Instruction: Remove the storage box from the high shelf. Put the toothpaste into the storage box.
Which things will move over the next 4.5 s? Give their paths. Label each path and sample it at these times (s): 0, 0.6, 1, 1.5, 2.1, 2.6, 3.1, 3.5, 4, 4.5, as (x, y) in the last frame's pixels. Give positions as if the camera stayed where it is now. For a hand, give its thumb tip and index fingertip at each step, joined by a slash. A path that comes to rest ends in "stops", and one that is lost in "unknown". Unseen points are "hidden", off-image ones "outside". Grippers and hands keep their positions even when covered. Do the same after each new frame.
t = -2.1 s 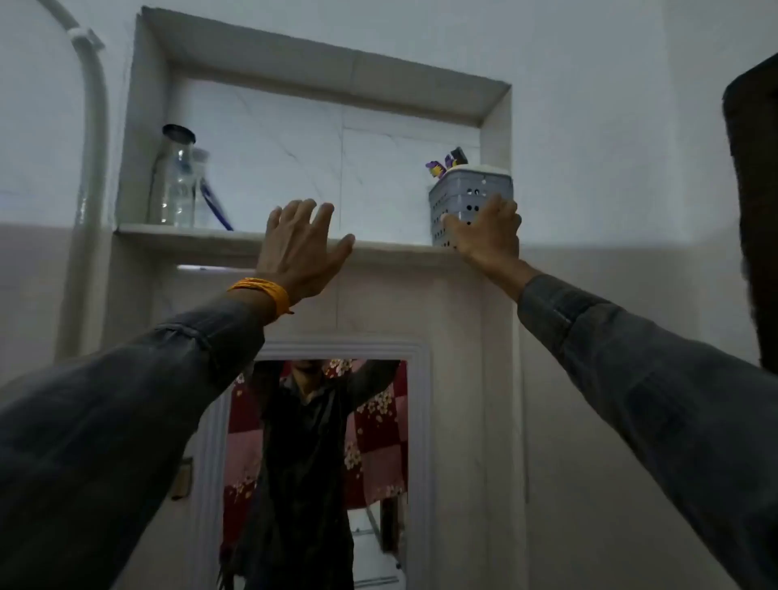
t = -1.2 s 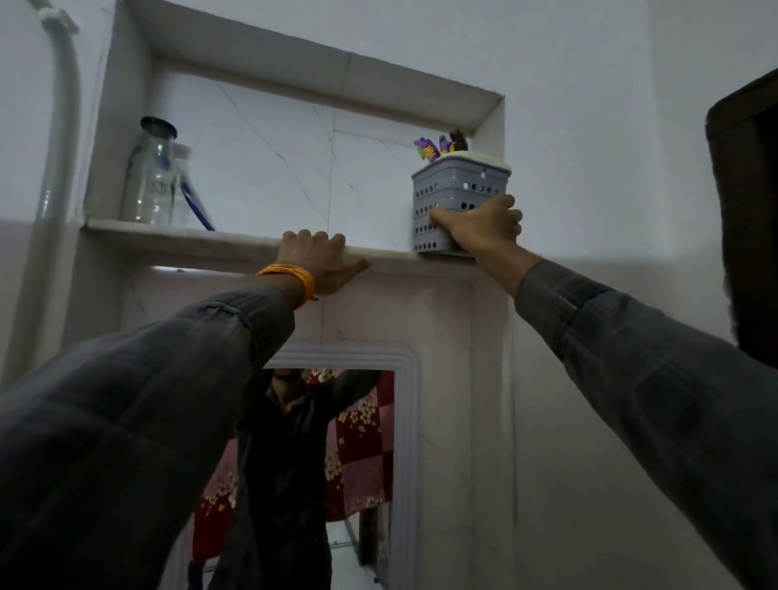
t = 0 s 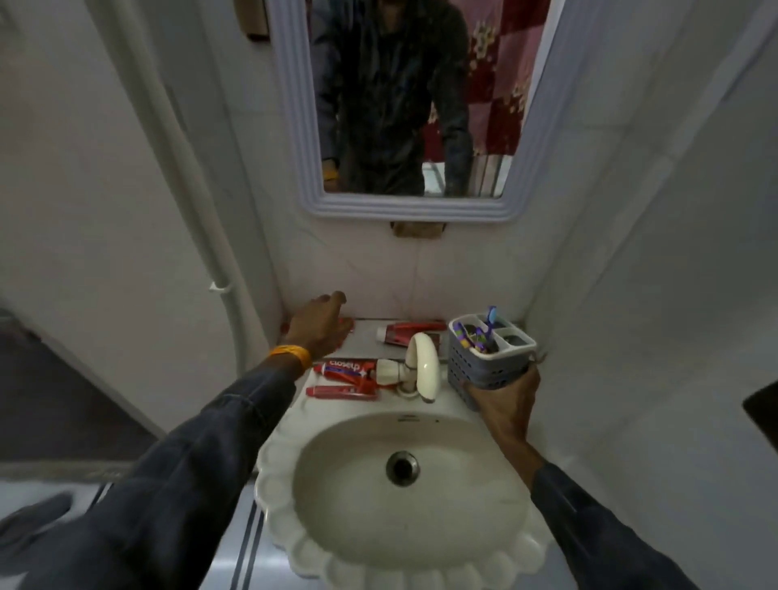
wide red and purple toothpaste tube: (346, 371) (359, 372) (361, 356) (423, 267) (471, 343) (467, 345) (463, 348) (465, 347) (463, 345) hidden
slim red toothpaste tube: (342, 392) (342, 392) (342, 392) (342, 392) (342, 392) (342, 392) (342, 392) (358, 406) (406, 283) (464, 344)
left hand: (353, 320)/(343, 302) (353, 375)/(353, 358) (351, 360)/(345, 354) (428, 278)/(420, 270) (469, 328)/(459, 325) (463, 334)/(453, 330) (409, 320)/(402, 327) (350, 408)/(353, 394) (418, 281)/(406, 275) (465, 327)/(464, 325)
right hand: (456, 387)/(515, 363) (449, 408)/(504, 373) (449, 405)/(505, 372) (446, 402)/(497, 367) (447, 398)/(503, 365) (447, 400)/(501, 369) (449, 402)/(490, 363) (448, 404)/(499, 367) (447, 398)/(495, 363) (448, 396)/(500, 359)

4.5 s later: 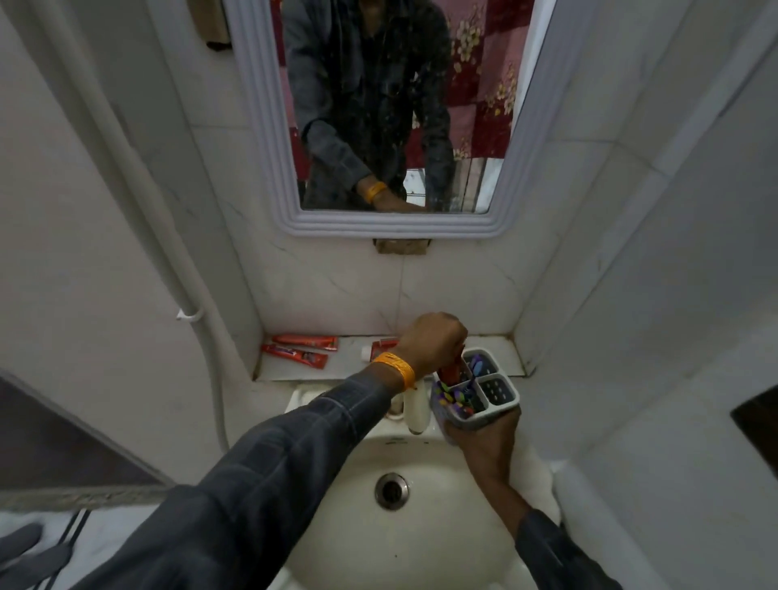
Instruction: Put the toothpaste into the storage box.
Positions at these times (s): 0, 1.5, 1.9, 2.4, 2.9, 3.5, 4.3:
red toothpaste tube with white cap: (377, 352) (396, 304) (494, 298) (513, 324) (497, 357) (484, 358) (488, 361)
thin red toothpaste tube: (384, 343) (384, 343) (384, 343) (384, 343) (384, 343) (384, 343) (430, 296)
left hand: (453, 349)/(452, 347) (396, 335)/(387, 321) (495, 319)/(478, 301) (508, 331)/(489, 329) (482, 342)/(474, 340) (384, 334)/(385, 322) (419, 322)/(415, 314)
right hand: (437, 420)/(490, 380) (438, 425)/(490, 391) (449, 407)/(500, 376) (439, 420)/(495, 388) (439, 416)/(494, 385) (437, 421)/(493, 387) (438, 425)/(491, 387)

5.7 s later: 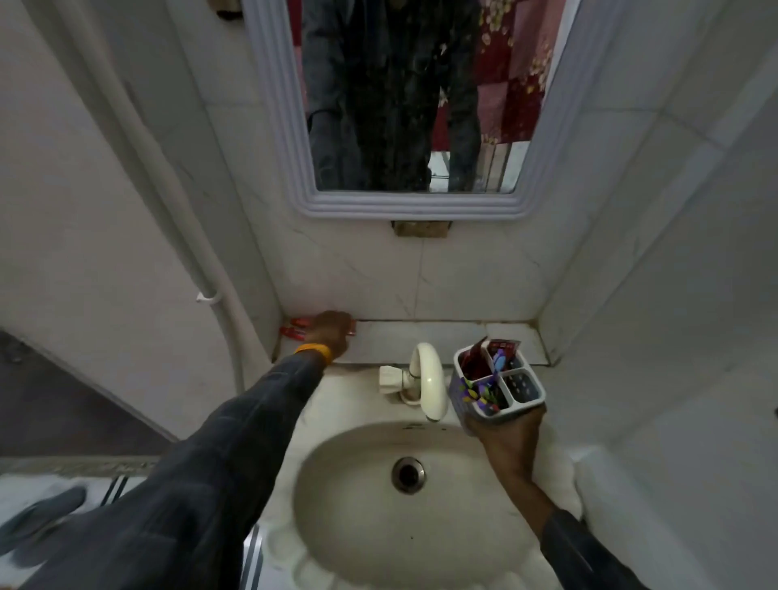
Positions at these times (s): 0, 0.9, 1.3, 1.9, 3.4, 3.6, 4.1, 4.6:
gray perforated storage box: (497, 382) (521, 391) (494, 387) (493, 384) (495, 386) (501, 392) (498, 375) (535, 306)
wide red and purple toothpaste tube: (474, 360) (498, 365) (472, 366) (471, 361) hidden hidden (472, 355) (518, 277)
red toothpaste tube with white cap: (504, 352) (531, 360) (519, 357) (501, 352) hidden hidden (501, 344) (547, 280)
small red printed toothpaste tube: (295, 332) (430, 295) (526, 351) hidden hidden hidden hidden hidden
small orange-red toothpaste tube: (301, 321) (301, 321) (301, 321) (301, 321) (535, 349) (543, 395) (535, 380) (575, 297)
left hand: (342, 339)/(349, 326) (420, 283)/(416, 284) (515, 335)/(509, 327) (493, 325)/(484, 325) (522, 344)/(515, 327) (529, 366)/(524, 356) (494, 317)/(483, 302) (486, 294)/(477, 260)
right hand: (458, 416)/(503, 375) (478, 421)/(532, 385) (452, 404)/(510, 378) (454, 404)/(509, 375) (450, 407)/(508, 378) (448, 412)/(506, 383) (455, 398)/(514, 374) (497, 327)/(563, 323)

